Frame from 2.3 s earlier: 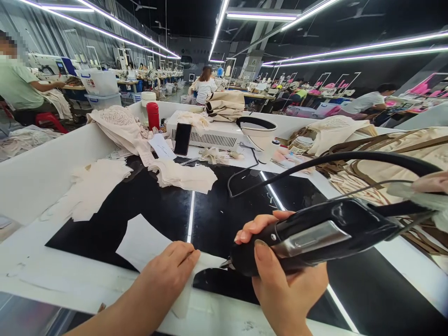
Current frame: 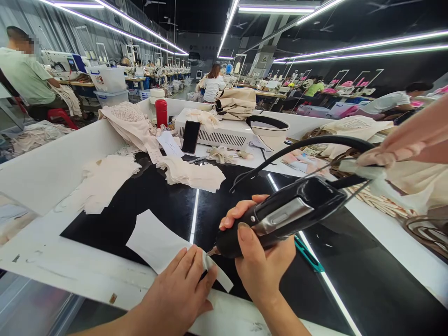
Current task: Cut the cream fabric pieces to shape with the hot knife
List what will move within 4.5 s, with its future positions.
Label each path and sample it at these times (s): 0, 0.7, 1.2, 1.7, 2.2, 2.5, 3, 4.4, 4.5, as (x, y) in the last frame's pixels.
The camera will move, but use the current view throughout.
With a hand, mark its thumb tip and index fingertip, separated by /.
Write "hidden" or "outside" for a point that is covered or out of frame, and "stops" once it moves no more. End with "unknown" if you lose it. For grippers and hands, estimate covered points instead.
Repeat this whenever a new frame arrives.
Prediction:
black corded hot knife: (281, 217) (297, 233) (299, 234) (298, 233) (296, 228) (289, 227) (277, 223) (306, 233) (307, 233)
left hand: (215, 306)/(214, 272) (205, 293)/(205, 272) (203, 302)/(204, 276) (202, 306)/(204, 278) (201, 311)/(206, 281) (205, 310)/(208, 285) (200, 310)/(208, 287) (184, 254)/(180, 254) (189, 255)/(186, 260)
right hand: (236, 220)/(256, 205) (236, 235)/(258, 219) (242, 239)/(260, 220) (242, 239)/(261, 219) (239, 234)/(256, 215) (232, 232)/(250, 215) (224, 232)/(243, 213) (251, 238)/(265, 219) (251, 240)/(265, 219)

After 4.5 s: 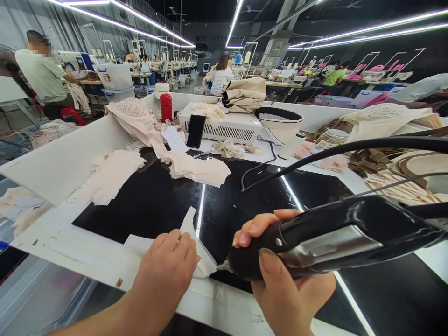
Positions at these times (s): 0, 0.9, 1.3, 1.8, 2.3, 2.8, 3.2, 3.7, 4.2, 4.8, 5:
black corded hot knife: (329, 240) (331, 240) (330, 244) (327, 233) (326, 229) (320, 227) (314, 231) (297, 233) (289, 231) (278, 220) (275, 216)
cream fabric piece: (187, 248) (186, 248) (186, 248) (189, 257) (191, 258) (192, 260) (195, 270) (191, 270) stops
left hand: (192, 255)/(190, 259) (201, 278)/(210, 271) (199, 281)/(211, 273) (197, 284)/(214, 282) (200, 286)/(218, 284) (212, 305)/(220, 286) (198, 267)/(202, 267) (185, 267)/(193, 262) (181, 276)/(192, 267) (179, 279)/(197, 267) (180, 278)/(197, 268)
right hand: (260, 244)/(277, 221) (259, 242)/(277, 221) (262, 247)/(281, 222) (260, 240)/(278, 216) (259, 234)/(277, 213) (252, 234)/(267, 213) (249, 240)/(265, 216) (234, 238)/(257, 221) (222, 238)/(251, 229) (220, 229)/(243, 210) (220, 223)/(240, 210)

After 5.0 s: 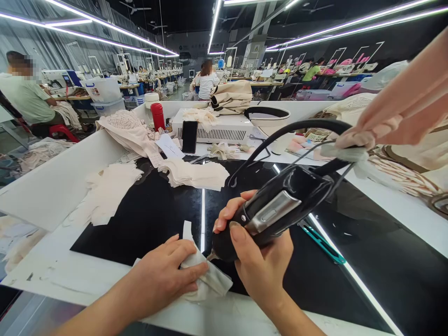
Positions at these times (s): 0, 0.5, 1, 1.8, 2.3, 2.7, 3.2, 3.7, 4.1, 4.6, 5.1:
black corded hot knife: (273, 209) (268, 206) (270, 208) (266, 200) (269, 195) (263, 189) (251, 185) (285, 162) (343, 181) stops
cream fabric piece: (200, 273) (201, 274) (198, 275) (202, 273) (203, 271) (203, 269) (204, 270) (201, 273) (206, 261) (195, 237) (195, 235)
left hand: (191, 284)/(206, 272) (196, 280)/(204, 267) (189, 259)/(199, 256) (186, 265)/(198, 260) (192, 268)/(201, 257) (196, 268)/(204, 255) (193, 266)/(203, 255) (209, 258)/(208, 259) (211, 249)/(210, 255) (205, 216)/(201, 205) (189, 206)/(183, 215)
right hand: (224, 223)/(241, 207) (218, 222)/(237, 205) (219, 222)/(240, 203) (219, 211)/(237, 195) (221, 205)/(237, 191) (217, 200)/(232, 187) (213, 197)/(226, 184) (245, 190)/(264, 170) (246, 241)/(241, 231) (201, 224)/(198, 232) (185, 217)/(189, 228)

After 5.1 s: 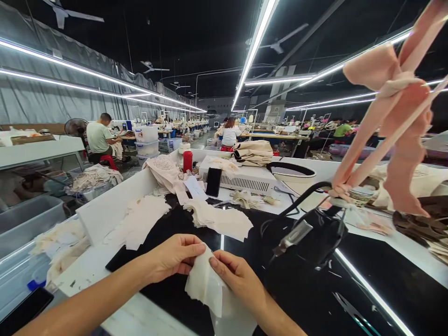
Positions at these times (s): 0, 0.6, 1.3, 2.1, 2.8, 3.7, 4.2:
cream fabric piece: (214, 287) (212, 218) (219, 223) (218, 217) (221, 220) (216, 217) (217, 217)
left hand: (211, 251)/(202, 260) (198, 199)/(191, 205) (201, 219)/(203, 220) (200, 219)/(198, 225) (214, 218)/(212, 219) (208, 227)/(202, 209) (213, 222)/(204, 201)
right hand: (206, 262)/(207, 278) (224, 225)/(221, 231) (240, 222)/(230, 216) (231, 228)/(230, 223) (236, 236)/(219, 222) (234, 236)/(220, 223) (240, 234)/(223, 220)

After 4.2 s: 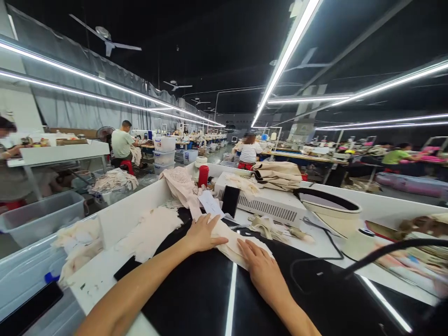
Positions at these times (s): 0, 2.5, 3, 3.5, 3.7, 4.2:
cream fabric piece: hidden (152, 233) (155, 240) (159, 241) (174, 246) (200, 331)
left hand: (225, 246)/(218, 220) (149, 248)/(156, 247) (171, 241)/(171, 238) (170, 228)/(167, 233) (174, 234)/(173, 244) (223, 295)/(211, 306)

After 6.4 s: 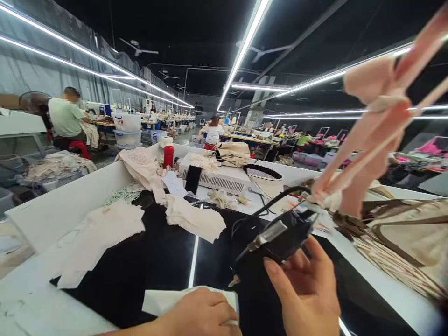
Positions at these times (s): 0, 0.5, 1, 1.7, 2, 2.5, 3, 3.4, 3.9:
black corded hot knife: (277, 241) (264, 231) (284, 243) (292, 251) (295, 254) stops
cream fabric piece: (193, 301) hidden hidden (192, 316) stops
right hand: (264, 256)/(291, 233) (242, 230)/(266, 226) (250, 237)/(272, 239) (260, 254)/(282, 242) (257, 255)/(274, 255) (256, 257)/(273, 258) (253, 255)/(274, 250) (254, 256)/(275, 252) (251, 259)/(274, 251)

